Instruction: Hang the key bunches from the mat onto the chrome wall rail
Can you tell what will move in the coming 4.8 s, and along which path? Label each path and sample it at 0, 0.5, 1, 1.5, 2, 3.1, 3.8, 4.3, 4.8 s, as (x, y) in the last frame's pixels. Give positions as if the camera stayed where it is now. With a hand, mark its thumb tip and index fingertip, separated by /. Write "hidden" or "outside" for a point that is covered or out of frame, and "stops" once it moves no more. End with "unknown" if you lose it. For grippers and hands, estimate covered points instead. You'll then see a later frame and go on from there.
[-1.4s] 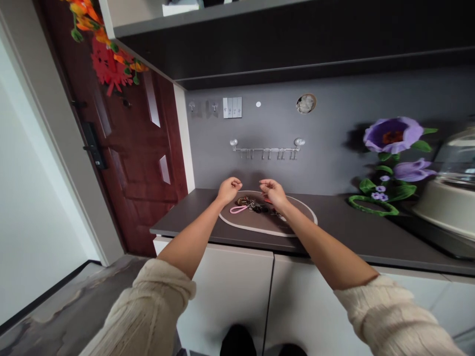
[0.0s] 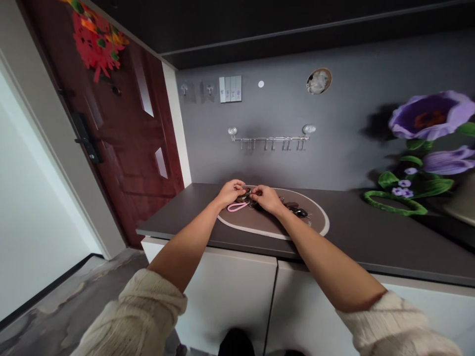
key bunch with brown strap: (246, 196) (250, 193) (253, 191) (250, 194) (248, 191) (241, 158) (241, 162) stops
left hand: (246, 191)/(246, 186) (244, 186)/(244, 182) (248, 190)/(249, 187) (250, 184)/(249, 186) (246, 180)/(246, 182) (232, 178)/(233, 183) (232, 177)/(234, 182) (244, 186)/(245, 189) (251, 207)/(247, 203)
right hand: (252, 195)/(252, 195) (257, 188)/(255, 190) (261, 179)/(258, 182) (256, 182)/(253, 183) (255, 183)/(255, 186) (247, 147)/(243, 148) (247, 153)/(245, 154) (256, 161)/(253, 161) (262, 183)/(259, 184)

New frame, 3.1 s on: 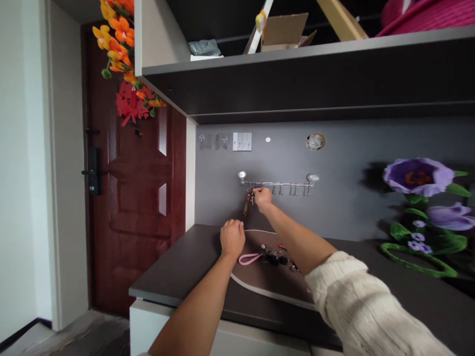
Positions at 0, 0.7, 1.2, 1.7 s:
left hand: (241, 223)/(241, 228) (242, 222)/(242, 227) (254, 233)/(254, 236) (263, 260)/(257, 254)
right hand: (254, 190)/(250, 191) (254, 196)/(251, 197) (264, 206)/(261, 205) (273, 231)/(269, 231)

